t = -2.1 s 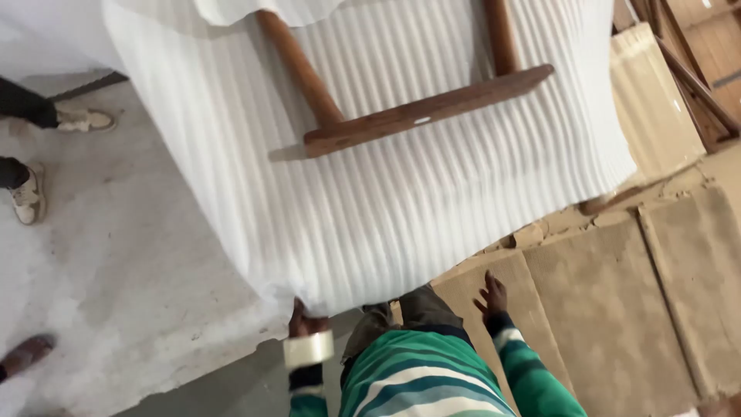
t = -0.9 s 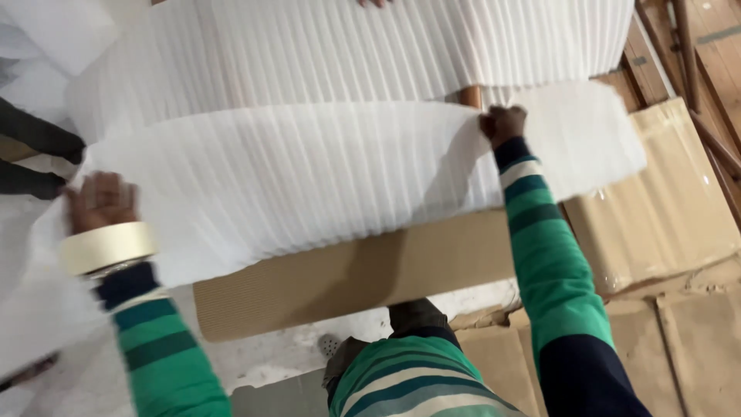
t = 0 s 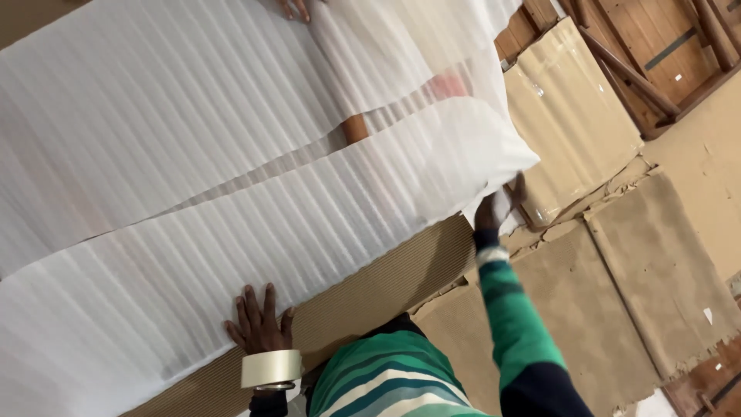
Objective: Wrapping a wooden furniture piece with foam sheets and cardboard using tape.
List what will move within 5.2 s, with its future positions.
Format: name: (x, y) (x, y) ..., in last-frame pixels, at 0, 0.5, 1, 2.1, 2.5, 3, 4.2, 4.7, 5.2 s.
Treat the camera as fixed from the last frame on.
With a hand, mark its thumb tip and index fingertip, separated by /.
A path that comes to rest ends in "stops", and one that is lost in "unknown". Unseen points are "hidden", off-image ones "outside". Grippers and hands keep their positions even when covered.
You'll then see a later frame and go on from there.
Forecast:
white ribbed foam sheet: (261, 180) (239, 191) (265, 185) (249, 212) (212, 228) (236, 208) (232, 203) (208, 216) (200, 223)
roll of clear tape: (271, 368) (275, 368) (285, 364) outside outside outside (161, 412) outside outside
left hand: (292, 308)/(270, 286) (295, 310)/(274, 287) (309, 305)/(287, 283) outside outside outside (117, 394)/(150, 368) outside/(53, 403) outside
right hand: (497, 181)/(520, 173) (631, 50)/(625, 50) (426, 269)/(423, 249) (332, 284)/(322, 262) (333, 287)/(327, 264) (336, 290)/(330, 266) (222, 318)/(207, 301) (224, 330)/(209, 296) (224, 330)/(210, 294)

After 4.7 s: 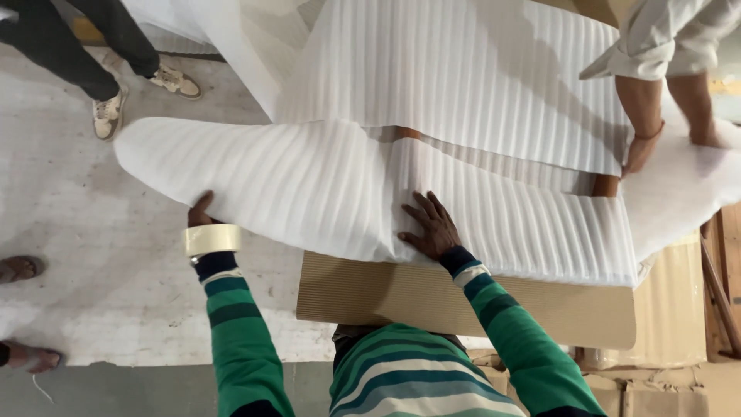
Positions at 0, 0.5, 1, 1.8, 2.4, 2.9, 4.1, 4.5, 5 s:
white ribbed foam sheet: (463, 151) (473, 150) (461, 149) (469, 149) (504, 144) (499, 133) (492, 151) (453, 143) (476, 136)
roll of clear tape: (212, 240) (191, 215) (172, 191) (201, 175) (346, 127) (356, 124) (492, 266) (471, 278) (475, 262)
left hand: (207, 193)/(219, 197) (194, 156)/(185, 138) (175, 128)/(177, 134) (194, 111)/(167, 87) (378, 55)/(356, 5) (396, 43)/(378, 1) (551, 246)/(560, 238) (524, 251)/(532, 242) (518, 243)/(515, 240)
right hand: (399, 238)/(404, 206) (399, 238)/(405, 205) (398, 239)/(402, 206) (378, 237)/(373, 212) (375, 237)/(372, 215) (374, 238)/(373, 212) (549, 250)/(571, 236) (531, 250)/(533, 242) (509, 194)/(502, 184)

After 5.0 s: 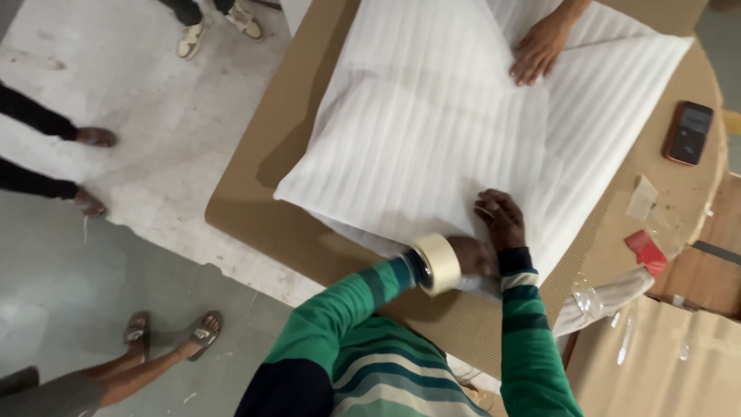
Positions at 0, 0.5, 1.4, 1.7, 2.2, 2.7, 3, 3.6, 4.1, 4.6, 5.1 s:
white ribbed foam sheet: (469, 133) (444, 132) (450, 149) (450, 149) (450, 149) (450, 149) (460, 153) (429, 137) (454, 136) (447, 135) (448, 130)
roll of clear tape: (437, 264) (446, 200) (423, 195) (412, 198) (410, 194) (396, 198) (423, 202) (513, 232) (559, 269) stops
left hand: (487, 259)/(487, 256) (472, 163)/(477, 161) (400, 204)/(393, 201) (389, 188)/(386, 186) (382, 184)/(381, 181) (350, 166)/(350, 169) (324, 168)/(317, 159) (319, 152)/(291, 140) (480, 294)/(481, 277) (492, 282)/(512, 269) (485, 269)/(470, 279)
right hand: (489, 202)/(487, 191) (445, 229)/(464, 201) (421, 212)/(432, 186) (410, 213)/(421, 186) (407, 211)/(417, 186) (391, 217)/(397, 179) (417, 207)/(413, 180) (500, 245)/(490, 222) (551, 271)/(542, 260) stops

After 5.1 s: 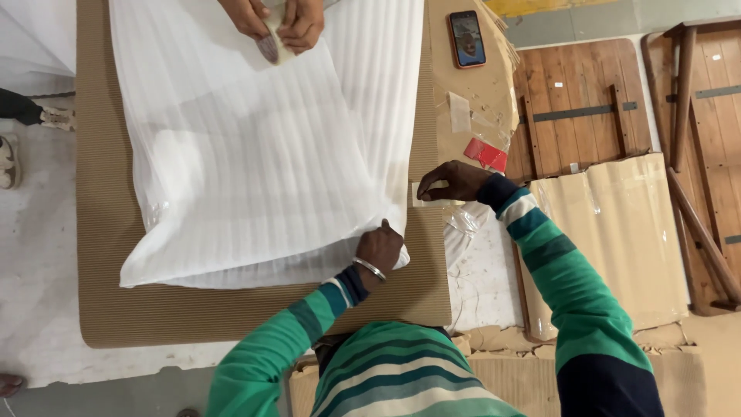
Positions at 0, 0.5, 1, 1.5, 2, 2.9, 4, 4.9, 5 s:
roll of clear tape: (431, 193) (428, 197) (434, 189) (434, 199) (507, 231) (517, 258) (445, 174) stops
brown corrugated cardboard sheet: (261, 313) (261, 313) (261, 313) (261, 313) (261, 313) (261, 313) (279, 323) (276, 314) (252, 311)
left hand: (390, 228)/(383, 244) (406, 233)/(401, 239) (411, 193)/(406, 183) (416, 185)/(414, 186) (413, 171)/(418, 164) (444, 271)/(436, 256) (371, 316)/(367, 304) (280, 313)/(264, 301) (245, 301)/(215, 293)
right hand: (425, 199)/(420, 197) (412, 200)/(413, 198) (419, 196)/(428, 171) (416, 191)/(420, 191) (499, 220)/(495, 219) (498, 254)/(501, 245) (440, 313)/(464, 291) (448, 265)/(468, 250) (437, 254)/(458, 237)

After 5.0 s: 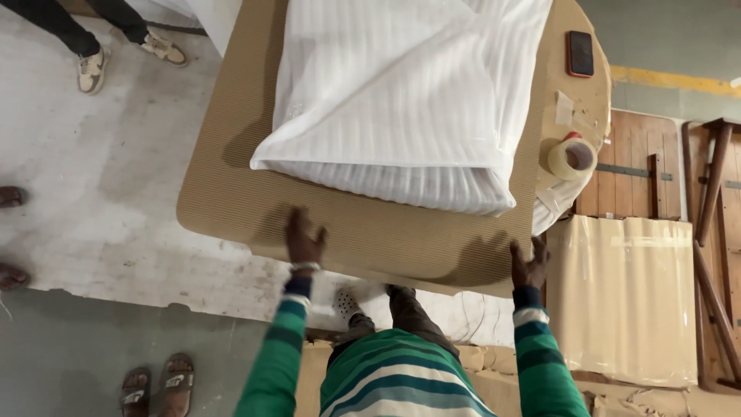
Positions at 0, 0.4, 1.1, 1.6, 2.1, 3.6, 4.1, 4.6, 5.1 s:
white ribbed foam sheet: (399, 93) (406, 91) (386, 89) (388, 77) (390, 70) (387, 68) (387, 55) stops
brown corrugated cardboard sheet: (359, 241) (359, 241) (359, 241) (359, 241) (359, 241) (355, 212) (368, 215) (362, 211) (357, 211)
left hand: (326, 226)/(305, 206) (250, 155)/(245, 150) (238, 151)/(240, 154) (244, 134)/(249, 142) (243, 126)/(247, 135) (243, 125)/(245, 133) (331, 184)/(305, 162) (336, 192)/(310, 169) (338, 188)/(316, 164)
right hand: (511, 244)/(532, 237) (513, 203)/(506, 197) (482, 191)/(481, 185) (487, 180)/(487, 175) (483, 179)/(483, 174) (512, 261)/(535, 257) (531, 257)/(545, 262) (528, 245)/(530, 251) (533, 289)/(530, 287)

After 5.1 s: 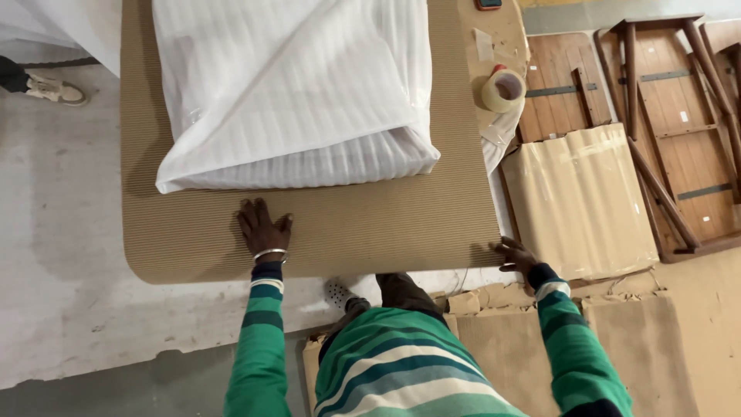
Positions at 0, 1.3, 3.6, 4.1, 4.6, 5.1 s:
brown corrugated cardboard sheet: (318, 232) (339, 246) (246, 188) (205, 178) (241, 175) (249, 143)
left hand: (291, 216)/(259, 198) (287, 201)/(271, 186) (314, 262)/(281, 240) (318, 272)/(294, 241) (318, 276)/(297, 232) (312, 284)/(290, 234)
right hand: (502, 246)/(499, 244) (538, 301)/(534, 286) unknown

